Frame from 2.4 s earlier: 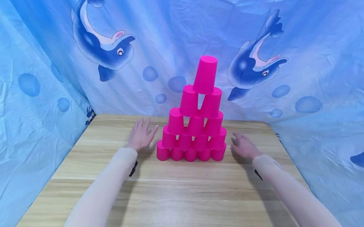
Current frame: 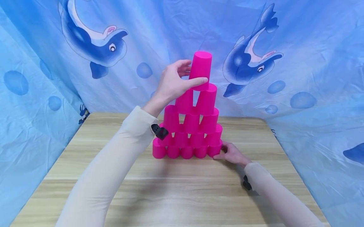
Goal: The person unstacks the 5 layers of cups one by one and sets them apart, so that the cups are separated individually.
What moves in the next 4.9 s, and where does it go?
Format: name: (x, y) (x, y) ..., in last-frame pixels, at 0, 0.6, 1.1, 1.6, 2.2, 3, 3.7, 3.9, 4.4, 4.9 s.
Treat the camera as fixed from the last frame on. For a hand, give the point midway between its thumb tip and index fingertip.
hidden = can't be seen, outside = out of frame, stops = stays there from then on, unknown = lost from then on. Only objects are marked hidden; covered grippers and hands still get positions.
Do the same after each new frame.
pink plastic cup: (200, 71) (200, 70) (187, 63) (164, 65) (135, 96) (96, 123) (93, 127) stops
left hand: (195, 69) (197, 70) (185, 64) (160, 67) (131, 95) (91, 124) (87, 130) (87, 130) (78, 108) (111, 92)

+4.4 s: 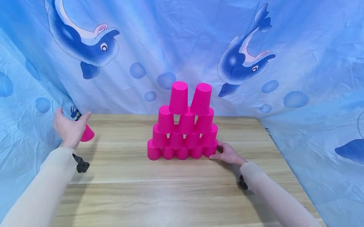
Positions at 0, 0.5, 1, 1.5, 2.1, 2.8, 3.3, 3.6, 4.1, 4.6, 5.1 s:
pink plastic cup: (179, 98) (179, 98) (179, 98) (179, 98) (179, 98) (175, 94) (143, 91) (133, 99) (119, 119) (109, 130) (101, 133)
left hand: (68, 109) (103, 93) (140, 94) (165, 95) (174, 97) (171, 94) (138, 90) (128, 98) (114, 118) (103, 129) (95, 133)

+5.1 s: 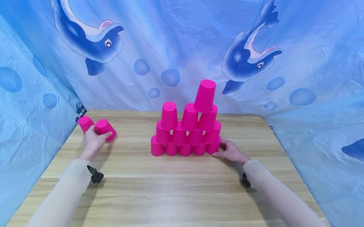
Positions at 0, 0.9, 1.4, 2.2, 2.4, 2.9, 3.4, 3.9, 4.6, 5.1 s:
pink plastic cup: (205, 96) (205, 96) (205, 96) (205, 96) (205, 96) (205, 96) (205, 96) (205, 96) (205, 95) (199, 87)
left hand: (100, 129) (93, 131) (94, 130) (94, 130) (94, 130) (88, 129) (114, 113) (167, 90) (205, 91) (197, 81)

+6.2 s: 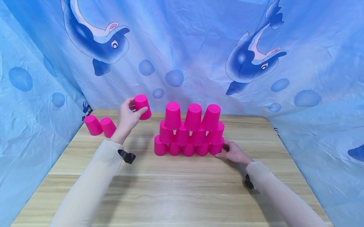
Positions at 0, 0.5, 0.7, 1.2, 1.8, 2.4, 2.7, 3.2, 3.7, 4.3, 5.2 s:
pink plastic cup: (143, 107) (133, 124) (130, 126) (125, 128) stops
pink plastic cup: (173, 115) (173, 115) (173, 115) (173, 115) (173, 115) (173, 115) (173, 115) (173, 115) (173, 116) (173, 116) (159, 112)
left hand: (138, 102) (127, 121) (123, 123) (118, 125) (117, 125) (120, 108) (137, 106) (158, 111) (167, 114) (169, 114) (154, 111)

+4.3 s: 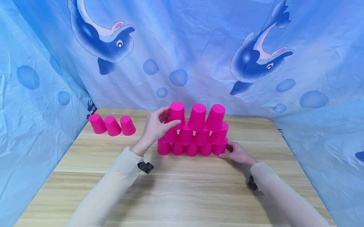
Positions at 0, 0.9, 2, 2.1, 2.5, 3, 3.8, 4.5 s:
pink plastic cup: (177, 115) (163, 111) (128, 129) (124, 134) (102, 141) (87, 142) (89, 139) (91, 140)
left hand: (173, 114) (159, 111) (122, 129) (117, 132) (94, 139) (77, 139) (80, 138) (78, 122)

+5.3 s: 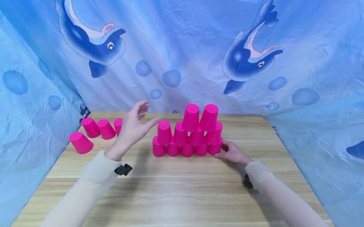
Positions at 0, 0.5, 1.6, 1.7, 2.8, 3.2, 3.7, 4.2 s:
pink plastic cup: (191, 117) (191, 117) (178, 113) (170, 112) (126, 136) (114, 147) (106, 147) (105, 146)
left hand: (150, 111) (183, 113) (176, 108) (168, 107) (120, 133) (107, 142) (100, 144) (98, 143)

